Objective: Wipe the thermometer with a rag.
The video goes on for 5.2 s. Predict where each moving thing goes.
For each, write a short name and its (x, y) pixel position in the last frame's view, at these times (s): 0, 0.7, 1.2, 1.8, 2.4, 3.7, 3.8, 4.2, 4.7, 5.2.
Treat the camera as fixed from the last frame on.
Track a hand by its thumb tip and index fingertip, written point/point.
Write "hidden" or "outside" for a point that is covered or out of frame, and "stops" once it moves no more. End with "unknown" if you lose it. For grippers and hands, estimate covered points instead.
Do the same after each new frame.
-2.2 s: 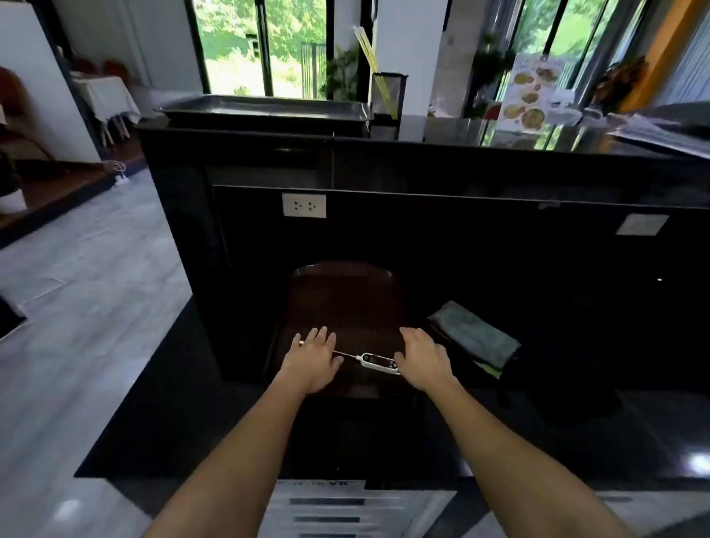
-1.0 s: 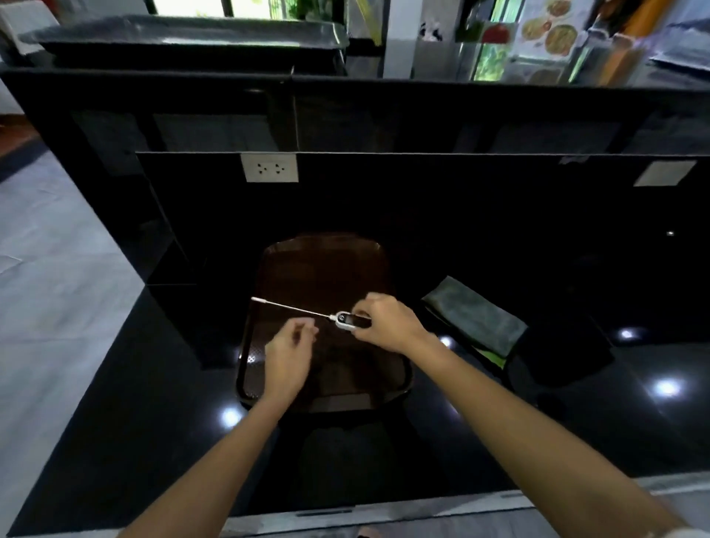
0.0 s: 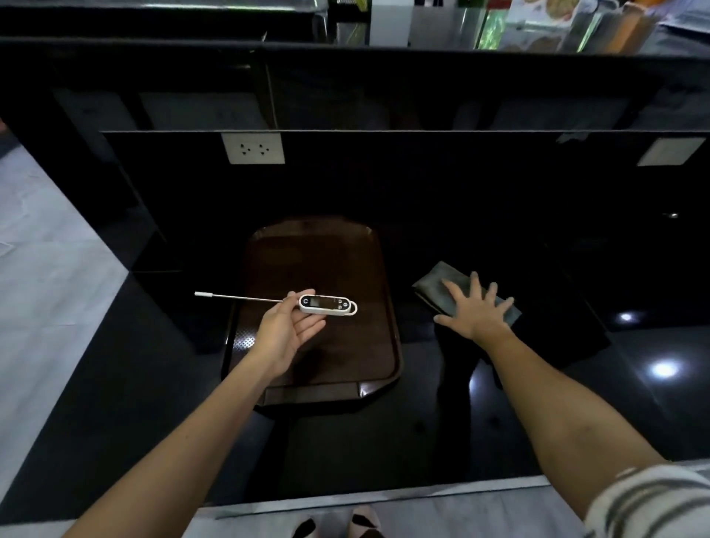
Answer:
white digital probe thermometer: (301, 302) (285, 293) (284, 291) (282, 291) (283, 289) (286, 281) (288, 281) (287, 281) (287, 281) (291, 286)
grey and green rag: (464, 297) (386, 259) (335, 286) (329, 291) (332, 292) (359, 276) (330, 277) (372, 280) (386, 289) (350, 292)
left hand: (293, 294)/(315, 293) (274, 288)/(298, 284) (277, 286)/(299, 283) (277, 283)/(299, 281) (280, 281)/(301, 277) (277, 271)/(295, 265) (282, 271)/(302, 267) (279, 270)/(300, 269) (278, 266)/(299, 272) (281, 279)/(304, 277)
right hand: (434, 318)/(447, 280) (380, 267)/(383, 217) (337, 301)/(320, 253) (329, 308)/(310, 259) (333, 310)/(313, 261) (355, 285)/(355, 235) (329, 292)/(326, 239) (366, 275)/(369, 251) (370, 270)/(368, 264) (354, 302)/(327, 257)

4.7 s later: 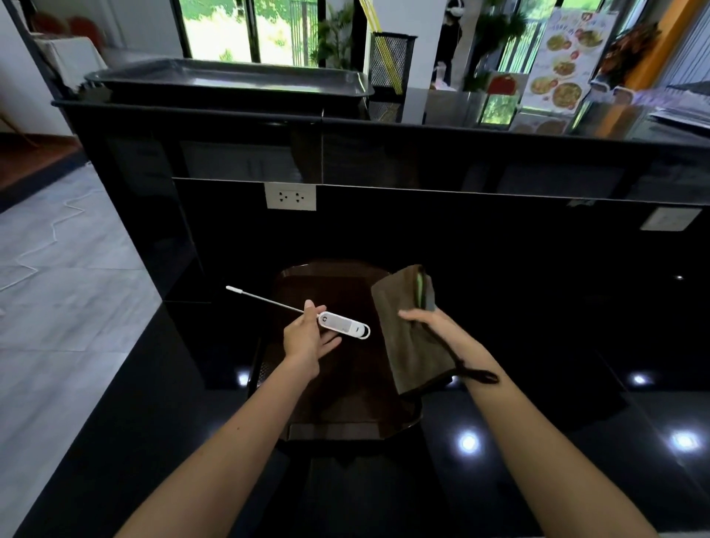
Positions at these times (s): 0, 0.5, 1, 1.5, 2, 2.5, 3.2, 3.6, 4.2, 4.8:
white digital probe thermometer: (319, 317) (322, 322) (321, 314) (315, 316) (321, 310) (319, 312) (313, 316) (322, 315) (335, 345) (365, 326)
grey and green rag: (413, 331) (379, 332) (371, 332) (369, 328) (378, 319) (374, 310) (407, 321) (372, 320) (410, 315) (413, 304)
left hand: (311, 302)/(329, 310) (312, 315)/(333, 315) (319, 306)/(338, 306) (323, 306)/(342, 307) (311, 304)/(333, 300) (311, 301)/(329, 303) (304, 310)/(321, 304) (322, 311)/(330, 297) (346, 335)/(347, 331) (360, 334)/(368, 326)
right hand: (397, 312)/(394, 306) (379, 341)/(356, 297) (369, 338)/(342, 300) (360, 343)/(337, 304) (376, 325)/(350, 286) (375, 319)/(354, 275) (404, 323)/(395, 282) (368, 325)/(347, 286) (414, 309)/(409, 267) (408, 309)/(386, 272)

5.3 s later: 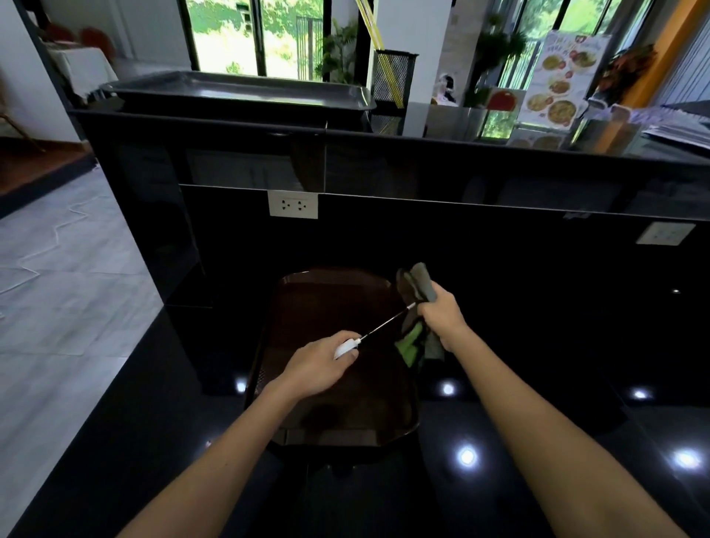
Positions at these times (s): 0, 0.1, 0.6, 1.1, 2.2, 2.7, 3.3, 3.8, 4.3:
white digital probe thermometer: (359, 341) (351, 345) (356, 341) (349, 354) (357, 362) (353, 348) (325, 336) stops
grey and green rag: (418, 312) (418, 313) (398, 324) (429, 344) (431, 351) (430, 325) (389, 355) (375, 347) (379, 355)
left hand: (354, 348)/(361, 339) (348, 347)/(346, 344) (358, 353)/(356, 355) (342, 363)/(348, 341) (352, 370)/(356, 356) (355, 343)/(365, 351) (330, 332)/(329, 327) (328, 330)/(329, 329) (319, 331)/(318, 332)
right hand: (420, 309)/(418, 280) (419, 314)/(417, 287) (390, 332)/(366, 303) (421, 332)/(411, 319) (427, 339)/(417, 328) (431, 311)/(440, 288) (379, 359)/(363, 323) (364, 380)/(346, 334) (376, 391)/(354, 344)

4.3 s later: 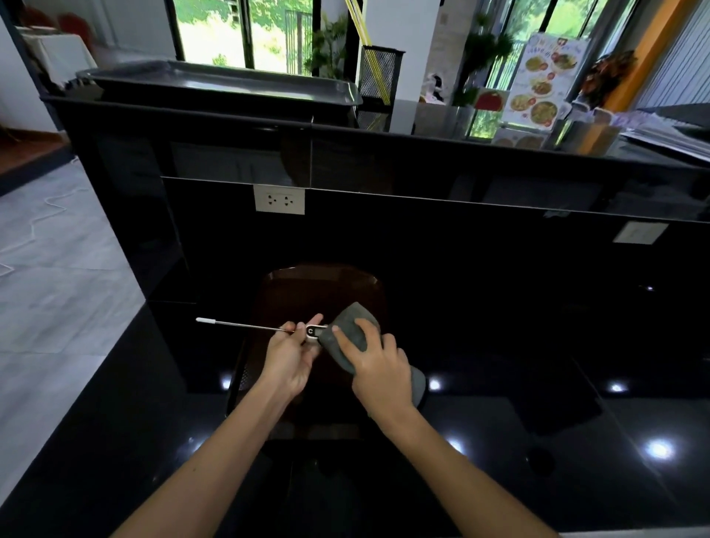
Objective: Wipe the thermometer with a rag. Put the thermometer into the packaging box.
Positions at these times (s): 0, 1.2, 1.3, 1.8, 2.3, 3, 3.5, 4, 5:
white digital probe thermometer: (305, 332) (309, 316) (304, 310) (314, 293) (313, 338) (317, 375) (322, 382) stops
grey and green rag: (364, 349) (382, 316) (372, 310) (371, 296) (462, 334) (455, 370) stops
left hand: (304, 326)/(303, 327) (310, 313)/(302, 312) (302, 302)/(306, 301) (309, 282)/(320, 278) (313, 327)/(319, 334) (310, 365)/(318, 371) (318, 373)/(313, 378) (317, 372)/(307, 381) (245, 480)/(222, 437)
right hand: (360, 385)/(339, 338) (375, 316)/(356, 278) (366, 316)/(342, 280) (366, 295)/(347, 259) (440, 331)/(414, 305) (415, 370)/(423, 340) stops

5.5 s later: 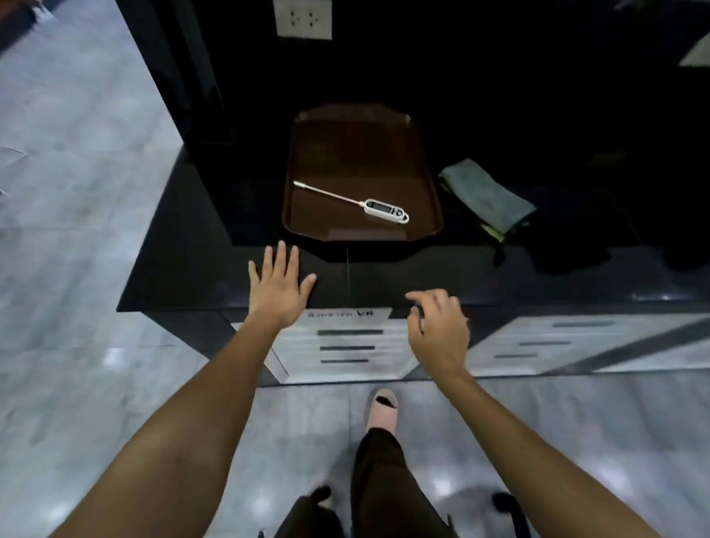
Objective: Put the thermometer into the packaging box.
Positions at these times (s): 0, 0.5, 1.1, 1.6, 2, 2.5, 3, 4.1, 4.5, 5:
white drawer with dark handle: (349, 331) (349, 331) (354, 325) (365, 371) (367, 409) stops
clear plastic packaging case: hidden hidden hidden (353, 410) (353, 410) (353, 410) (352, 421) (369, 281) (291, 196) (304, 250)
left hand: (311, 274)/(292, 247) (316, 277)/(294, 249) (312, 277)/(292, 249) (313, 276)/(291, 250) (302, 301)/(288, 271) (307, 303)/(290, 271) (302, 302)/(289, 270) (290, 251)/(261, 237) (256, 174)/(278, 189) (294, 235)/(306, 230)
right hand: (417, 308)/(411, 298) (385, 337)/(375, 331) (368, 346)/(373, 332) (380, 443)/(377, 426) (425, 472)/(423, 466) (420, 421)/(414, 408) (402, 431)/(401, 403) (432, 255)/(426, 267) (395, 218)/(384, 202) (405, 198)/(402, 186)

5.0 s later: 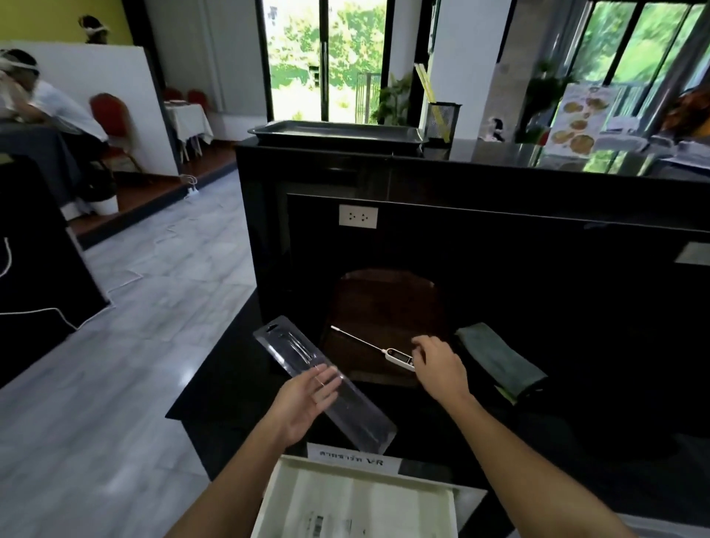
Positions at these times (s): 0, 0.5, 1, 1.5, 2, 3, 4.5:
white digital probe thermometer: (386, 352) (386, 350) (432, 317) (437, 384) (395, 432) (421, 424) (353, 472)
clear plastic packaging case: (324, 384) (337, 419) (333, 429) (356, 458) (367, 479) (382, 430) (332, 460)
left hand: (318, 370)/(329, 367) (336, 395)/(341, 390) (329, 385)/(339, 385) (362, 406)/(381, 418) (386, 449)/(394, 451) (303, 415)/(347, 434) (325, 459)/(333, 452)
right hand: (414, 350)/(413, 340) (413, 362)/(414, 355) (467, 310)/(462, 314) (464, 338)/(464, 365) (409, 383)/(417, 402) (453, 406)/(454, 409) outside/(410, 526)

